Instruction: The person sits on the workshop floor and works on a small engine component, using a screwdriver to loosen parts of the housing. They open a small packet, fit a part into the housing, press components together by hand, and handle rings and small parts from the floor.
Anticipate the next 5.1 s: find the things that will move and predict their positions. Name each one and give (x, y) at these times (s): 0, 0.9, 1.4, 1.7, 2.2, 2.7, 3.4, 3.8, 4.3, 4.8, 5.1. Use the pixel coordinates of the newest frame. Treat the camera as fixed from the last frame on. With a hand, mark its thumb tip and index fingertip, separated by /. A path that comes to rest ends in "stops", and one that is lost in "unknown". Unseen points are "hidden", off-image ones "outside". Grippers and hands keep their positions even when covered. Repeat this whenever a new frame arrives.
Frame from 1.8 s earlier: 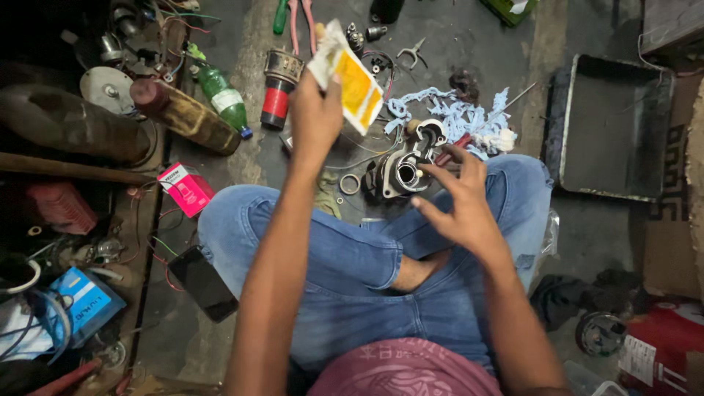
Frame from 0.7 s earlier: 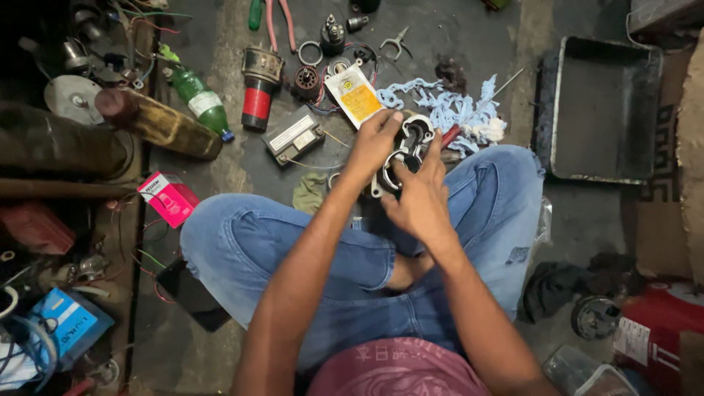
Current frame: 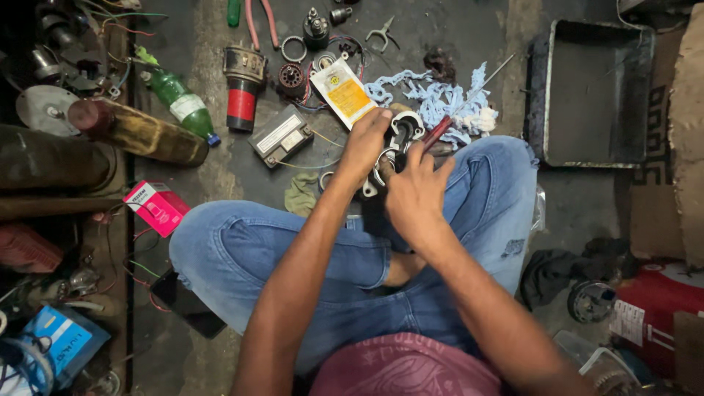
silver metal starter housing: (396, 148) (393, 150) (395, 151) (394, 149) (393, 145) (400, 153) (444, 142) (441, 158) (428, 157) (425, 152) (430, 160)
left hand: (388, 114)/(401, 115) (400, 105)/(415, 110) (399, 105)/(414, 114) (398, 105)/(411, 118) (390, 94)/(407, 114) (388, 84)/(434, 98) (484, 67)/(500, 105) (475, 91)/(490, 107) (458, 90)/(480, 114) (445, 79)/(457, 87) (458, 97)/(477, 109)
right hand: (397, 185)/(385, 161) (387, 194)/(396, 154) (382, 200)/(380, 161) (382, 200)/(379, 163) (381, 193)/(392, 155) (434, 204)/(413, 177) (387, 216)/(392, 172) (382, 176)/(388, 138) (380, 166)/(388, 134) (383, 168)/(389, 141) (383, 175)/(387, 151)

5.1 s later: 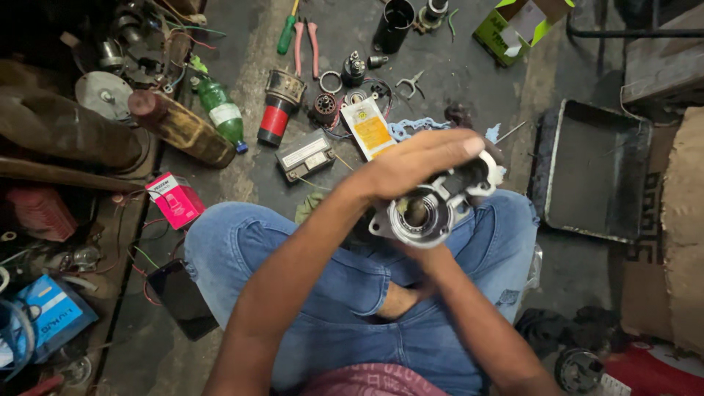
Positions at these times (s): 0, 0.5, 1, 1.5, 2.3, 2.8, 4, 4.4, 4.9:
silver metal starter housing: (438, 201) (431, 213) (433, 216) (423, 222) (446, 191) (469, 221) (464, 256) (457, 273) (446, 292)
left hand: (474, 146)/(489, 160) (480, 163)/(498, 175) (482, 162)/(501, 177) (477, 169)/(494, 177) (455, 117)/(472, 136) (429, 179)/(463, 172) (436, 213)/(474, 216) (449, 247)/(468, 236) (409, 242)/(464, 243)
right hand: (390, 209)/(397, 187) (379, 219)/(376, 203) (386, 203)/(388, 193) (386, 215)/(371, 210) (440, 211)/(416, 188) (385, 224)/(394, 195) (392, 217)/(400, 191) (430, 234)/(423, 205) (441, 247)/(435, 217)

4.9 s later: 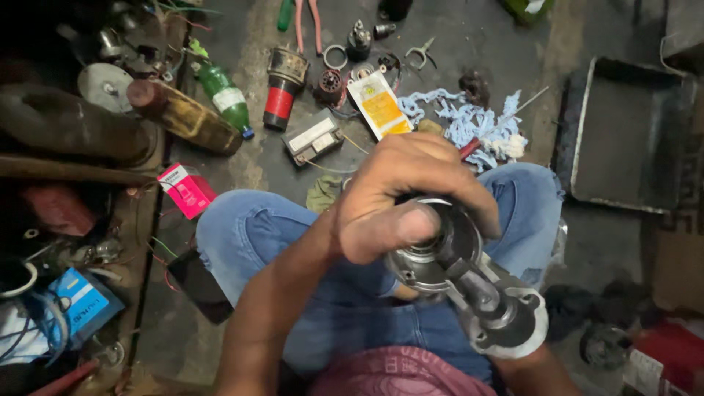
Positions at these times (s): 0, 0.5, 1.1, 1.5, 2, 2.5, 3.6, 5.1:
silver metal starter housing: (462, 275) (475, 260) (451, 300) (450, 304) (438, 309) (439, 308) (439, 287) (433, 149)
left hand: (417, 229)/(480, 225) (462, 217)/(493, 214) (426, 239)/(482, 255) (443, 250)/(488, 264) (432, 260)/(478, 278) (441, 251)/(480, 282) (435, 226)/(489, 230) (380, 113)/(417, 112)
right hand: (457, 226)/(450, 195) (453, 226)/(446, 196) (417, 268)/(410, 239) (427, 260)/(420, 231) (414, 254)/(408, 227) (389, 283)/(381, 256) (399, 278)/(393, 253) (385, 156)/(395, 138)

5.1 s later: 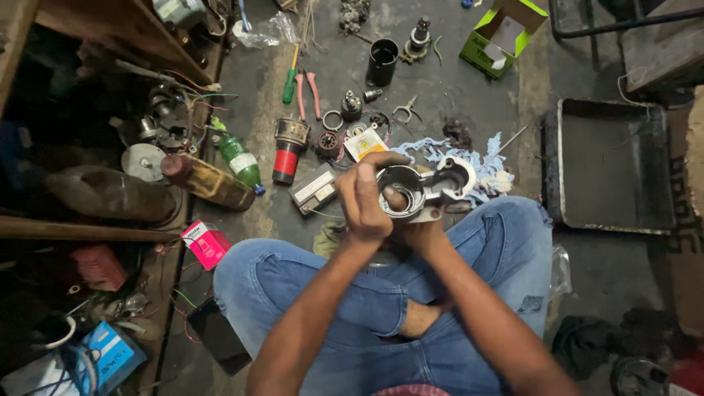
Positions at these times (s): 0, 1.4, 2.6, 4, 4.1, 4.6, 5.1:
silver metal starter housing: (424, 190) (413, 216) (419, 217) (426, 209) (429, 213) (430, 219) (418, 231)
left hand: (367, 165)/(401, 160) (388, 172)/(401, 172) (392, 171)/(406, 173) (381, 182)/(390, 184) (380, 185)/(391, 186) (390, 187)/(400, 190) (378, 178)/(399, 189)
right hand: (384, 201)/(392, 183) (393, 216)/(399, 197) (399, 212)/(423, 185) (391, 215)/(399, 186) (397, 218)/(405, 190) (413, 208)/(423, 187) (398, 222)/(398, 204)

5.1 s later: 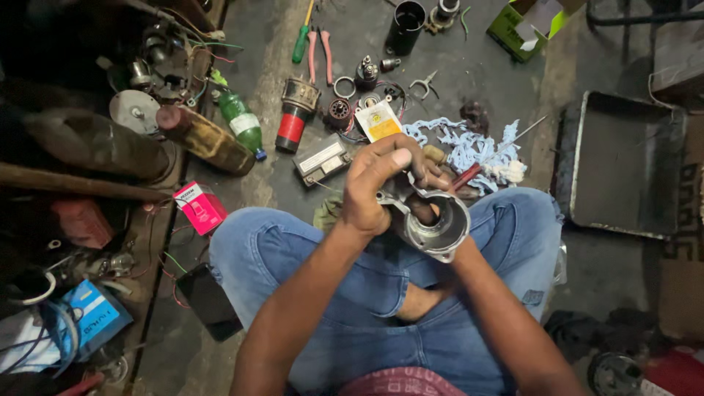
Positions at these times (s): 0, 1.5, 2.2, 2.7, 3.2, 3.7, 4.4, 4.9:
silver metal starter housing: (425, 213) (407, 210) (406, 211) (385, 204) (390, 205) (383, 202) (403, 193) (403, 203)
left hand: (396, 154)/(415, 168) (390, 132)/(407, 163) (387, 130)/(411, 167) (364, 111)/(388, 160) (370, 105)/(395, 160) (361, 102)/(391, 159) (365, 163)/(380, 175) (372, 173)/(383, 179)
right hand: (402, 202)/(403, 183) (387, 227)/(393, 193) (392, 212)/(401, 183) (423, 254)/(385, 225) (437, 236)/(382, 223) (422, 230)/(380, 218) (504, 162)/(524, 148) (527, 138)/(532, 125)

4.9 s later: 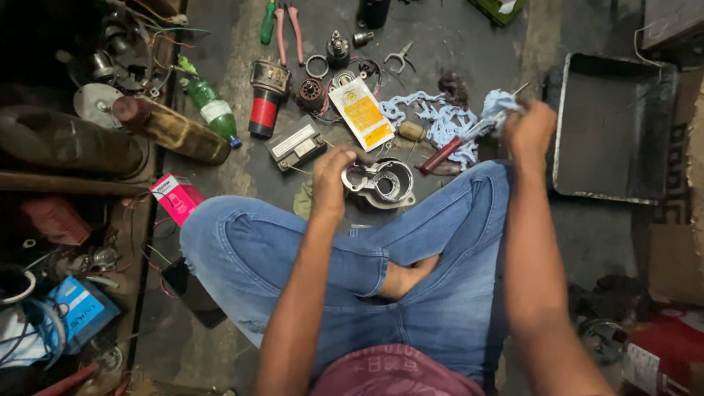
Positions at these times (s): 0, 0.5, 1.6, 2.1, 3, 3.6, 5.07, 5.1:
silver metal starter housing: (377, 183) (381, 183) (381, 183) (381, 183) (381, 183) (394, 182) (400, 202) (400, 202)
frayed light blue rag: (468, 119) (497, 87) (448, 67) (474, 112) (444, 108) (432, 106) stops
left hand: (351, 154)/(364, 160) (423, 88)/(421, 77) (454, 36)/(457, 53) (315, 79)/(308, 66) (348, 185)/(353, 125) (384, 208)/(381, 167) (307, 102)/(296, 94) (306, 101)/(293, 90)
right hand: (514, 108)/(519, 93) (502, 100)/(531, 90) (479, 109)/(465, 88) (483, 87)/(497, 90) (448, 120)/(468, 98) (424, 137)/(427, 130) outside outside

